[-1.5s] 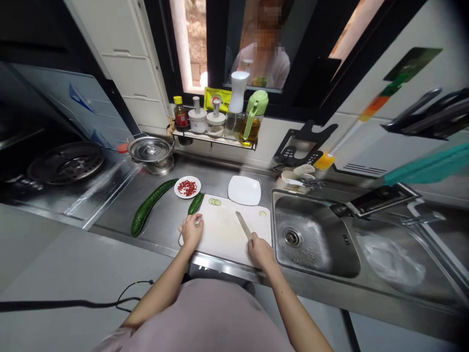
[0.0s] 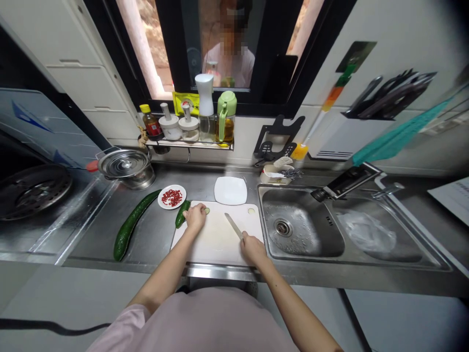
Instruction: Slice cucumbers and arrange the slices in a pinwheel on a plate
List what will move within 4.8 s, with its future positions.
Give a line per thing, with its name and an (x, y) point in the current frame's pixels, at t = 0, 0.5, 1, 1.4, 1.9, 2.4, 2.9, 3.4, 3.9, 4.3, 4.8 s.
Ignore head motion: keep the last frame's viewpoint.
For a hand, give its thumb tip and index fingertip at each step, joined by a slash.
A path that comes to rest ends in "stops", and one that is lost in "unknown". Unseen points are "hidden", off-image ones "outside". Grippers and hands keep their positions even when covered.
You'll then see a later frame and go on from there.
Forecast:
kitchen knife with black handle: (237, 229) (237, 229) (236, 230) (231, 237) (229, 245) (229, 246) (229, 246) (227, 244) (226, 243) (228, 246) (231, 248)
thin cucumber slice: (206, 210) (213, 234) stops
left hand: (203, 210)/(205, 209) (208, 231)/(211, 230) (206, 229)/(210, 228) stops
right hand: (245, 241)/(243, 239) (245, 241)/(243, 239) (245, 241)/(243, 239) (240, 246)/(242, 246) (238, 252)/(239, 253) (239, 252)/(240, 253) (239, 254)/(239, 253) (237, 252)/(237, 251) (236, 252)/(236, 250) (239, 254)/(238, 253) (242, 257)/(241, 256)

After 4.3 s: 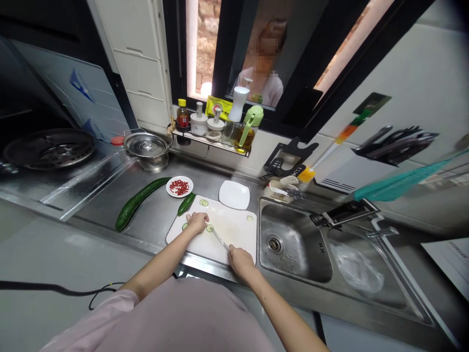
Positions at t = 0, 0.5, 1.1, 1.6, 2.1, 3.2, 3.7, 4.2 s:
kitchen knife with black handle: (223, 243) (225, 246) (235, 246) (236, 233) stops
thin cucumber slice: (210, 229) (210, 229) (211, 229) (212, 227) (187, 220) hidden hidden (184, 226)
thin cucumber slice: (205, 203) (205, 203) (205, 203) (205, 203) (205, 203) (205, 203) (207, 204) (212, 223)
left hand: (206, 224)/(208, 222) (205, 223)/(208, 223) (210, 223)/(208, 223) (210, 226)/(212, 225) (186, 217)/(184, 216) (203, 206)/(203, 202) (204, 202)/(206, 202) (209, 221)/(210, 220)
right hand: (232, 253)/(231, 253) (234, 257)/(233, 257) (239, 254)/(239, 255) (240, 242)/(240, 244) stops

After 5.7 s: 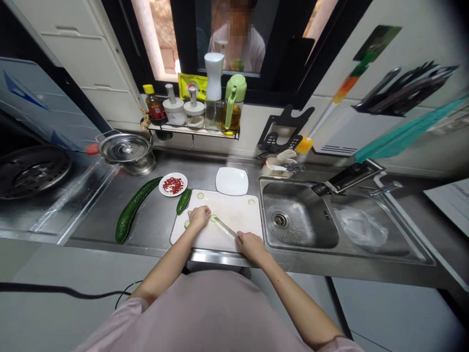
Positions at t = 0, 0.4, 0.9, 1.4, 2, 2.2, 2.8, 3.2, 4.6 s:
kitchen knife with black handle: (230, 231) (230, 230) (229, 230) (229, 229) (228, 229) (228, 228) (230, 231) (232, 232) (241, 220)
right hand: (238, 238)/(239, 240) (238, 238)/(239, 239) (239, 238)/(239, 238) (239, 237)/(238, 238) (237, 235)/(236, 236) (237, 235)/(236, 236) (240, 239)/(240, 239) (242, 241)/(241, 241) (246, 228)/(248, 230)

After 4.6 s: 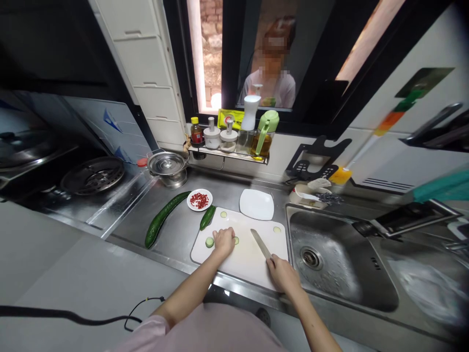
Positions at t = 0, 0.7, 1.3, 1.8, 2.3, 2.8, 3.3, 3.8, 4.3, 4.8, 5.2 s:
kitchen knife with black handle: (264, 248) (262, 248) (264, 250) (264, 249) (263, 249) (262, 247) (260, 249) (248, 256) stops
thin cucumber slice: (235, 241) (210, 240) hidden hidden hidden hidden hidden hidden hidden hidden hidden
thin cucumber slice: (224, 214) (224, 214) (225, 214) (228, 223) (232, 231) (228, 240) stops
left hand: (232, 239)/(234, 238) (206, 239)/(208, 237) (222, 216)/(224, 211) (223, 213)/(225, 213) (230, 230)/(231, 226) (229, 239)/(227, 240) (226, 238)/(222, 240) stops
right hand: (270, 259)/(271, 262) (269, 259)/(270, 263) (269, 259)/(270, 263) (270, 260)/(270, 263) (270, 259)/(270, 262) (268, 259)/(269, 262) (267, 261)/(268, 262) (257, 265)/(257, 266) (255, 268)/(256, 269) (255, 269)/(255, 268) (259, 271)/(255, 269)

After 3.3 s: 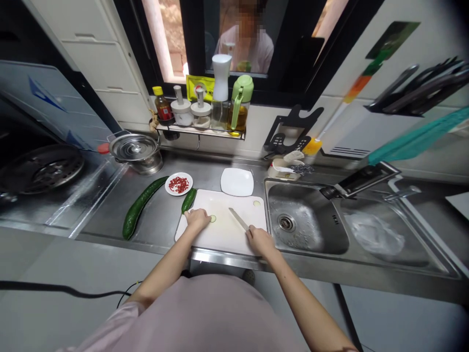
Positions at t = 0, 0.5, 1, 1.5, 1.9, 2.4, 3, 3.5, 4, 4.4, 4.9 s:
kitchen knife with black handle: (242, 222) (231, 230) (230, 231) (229, 232) (229, 231) (230, 231) (227, 230) (226, 229) (226, 230) (226, 229) (230, 232)
right hand: (249, 231)/(250, 232) (239, 236)/(240, 237) (238, 239)/(239, 240) (238, 240)/(238, 240) (242, 241)/(238, 240) (242, 240)/(238, 240) (238, 238)/(236, 238) (237, 236)/(235, 236) (238, 237)/(234, 236) (237, 237)/(234, 236) (242, 242)/(240, 241)

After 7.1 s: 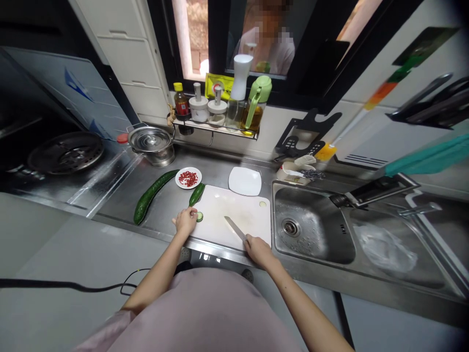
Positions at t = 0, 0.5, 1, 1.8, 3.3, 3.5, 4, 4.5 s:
kitchen knife with black handle: (239, 232) (258, 232) (265, 230) (265, 222) (269, 217) stops
white square plate: (245, 181) (245, 181) (245, 181) (245, 181) (247, 179) (244, 181) (232, 207) (230, 216)
left hand: (196, 214)/(196, 212) (201, 220)/(203, 213) (201, 220)/(203, 213) (234, 206)/(236, 203) (229, 182)/(231, 182) (224, 184)/(225, 183) (211, 209)/(212, 209) (208, 217)/(209, 217)
right hand: (246, 242)/(247, 243) (258, 229)/(257, 233) (266, 229)/(265, 232) (266, 225)/(270, 227) (263, 185)/(263, 185) (261, 186)/(261, 186) (251, 212)/(251, 212) (248, 221)/(249, 222)

